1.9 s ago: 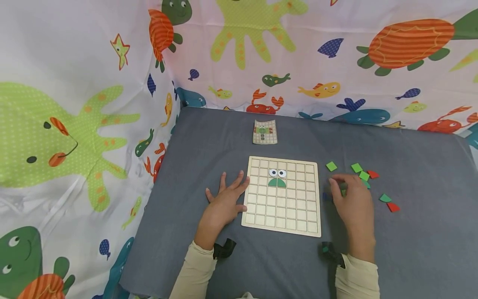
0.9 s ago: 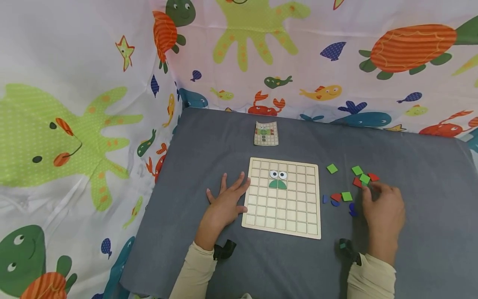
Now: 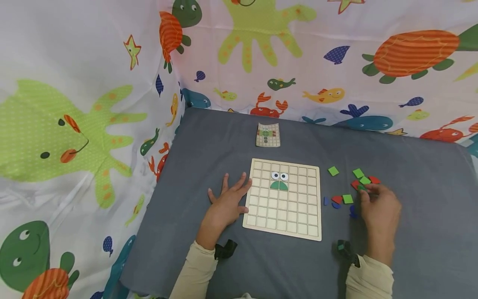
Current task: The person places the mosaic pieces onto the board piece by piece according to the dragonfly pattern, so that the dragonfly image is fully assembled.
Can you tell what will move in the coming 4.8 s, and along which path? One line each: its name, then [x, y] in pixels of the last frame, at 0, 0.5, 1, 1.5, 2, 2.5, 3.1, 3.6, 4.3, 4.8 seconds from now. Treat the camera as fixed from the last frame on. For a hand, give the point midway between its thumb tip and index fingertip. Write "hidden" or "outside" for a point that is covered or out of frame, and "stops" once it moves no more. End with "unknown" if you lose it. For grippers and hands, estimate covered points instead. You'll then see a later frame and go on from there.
dark green quarter-circle tile: [362, 188] [343, 185] [313, 185] [291, 190] [278, 195] stops
right hand: [363, 188] [346, 187] [317, 188] [297, 194] [281, 199] [275, 200] [274, 197] [275, 197] [276, 197] [287, 193]

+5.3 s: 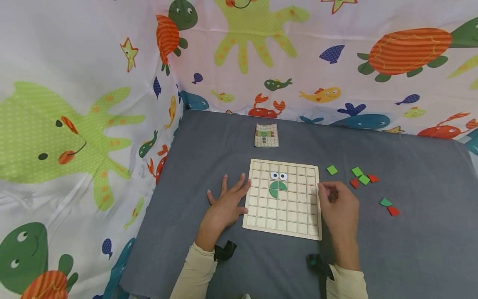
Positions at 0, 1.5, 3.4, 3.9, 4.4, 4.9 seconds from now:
dark green quarter-circle tile: [385, 202] [385, 202] [341, 186] [302, 186] [287, 191] [281, 194]
right hand: [322, 185] [397, 201] [345, 187] [305, 187] [290, 192] [285, 194]

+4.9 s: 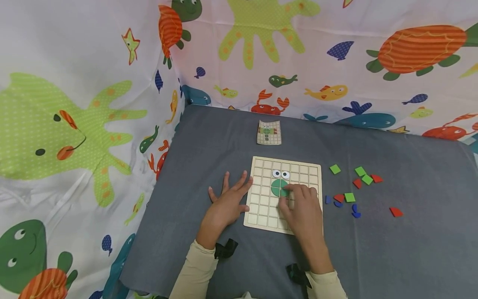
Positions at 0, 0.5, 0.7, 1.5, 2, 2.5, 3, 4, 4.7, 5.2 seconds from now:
right hand: [287, 192] [286, 192] [286, 192] [285, 192] [285, 193] [284, 193] [285, 193] [314, 185] [350, 188] [349, 195]

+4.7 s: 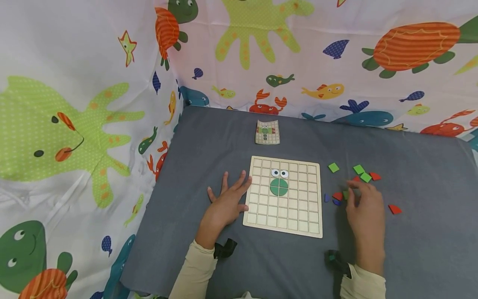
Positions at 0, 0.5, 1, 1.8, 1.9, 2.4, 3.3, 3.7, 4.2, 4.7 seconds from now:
light green square tile: [347, 195] [347, 194] [347, 193] [321, 179] [313, 177] [278, 180] [265, 181] stops
right hand: [349, 186] [347, 193] [346, 193] [320, 180] [311, 178] [278, 180] [265, 182] stops

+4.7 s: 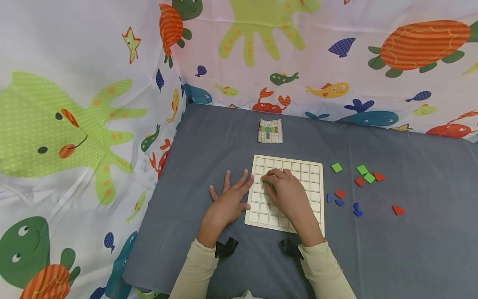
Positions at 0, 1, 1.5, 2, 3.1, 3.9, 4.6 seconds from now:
red quarter-circle tile: [340, 194] [340, 194] [340, 194] [340, 194] [326, 184] [270, 178] [259, 179]
right hand: [265, 183] [300, 176] [329, 178] [341, 188] [326, 184] [270, 178] [259, 180]

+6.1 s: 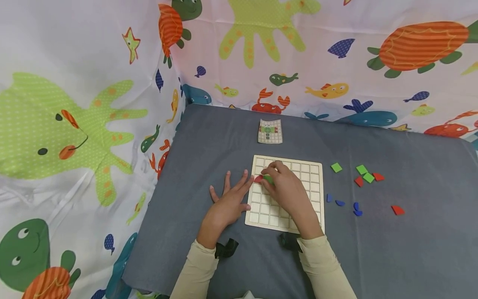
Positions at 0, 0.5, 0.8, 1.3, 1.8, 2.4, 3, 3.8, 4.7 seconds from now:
light green square tile: [336, 168] [336, 168] [336, 168] [336, 168] [337, 168] [336, 167] [335, 167] [315, 171] [270, 189]
right hand: [263, 179] [281, 176] [295, 172] [320, 167] [335, 166] [339, 168] [334, 165] [313, 169] [269, 188]

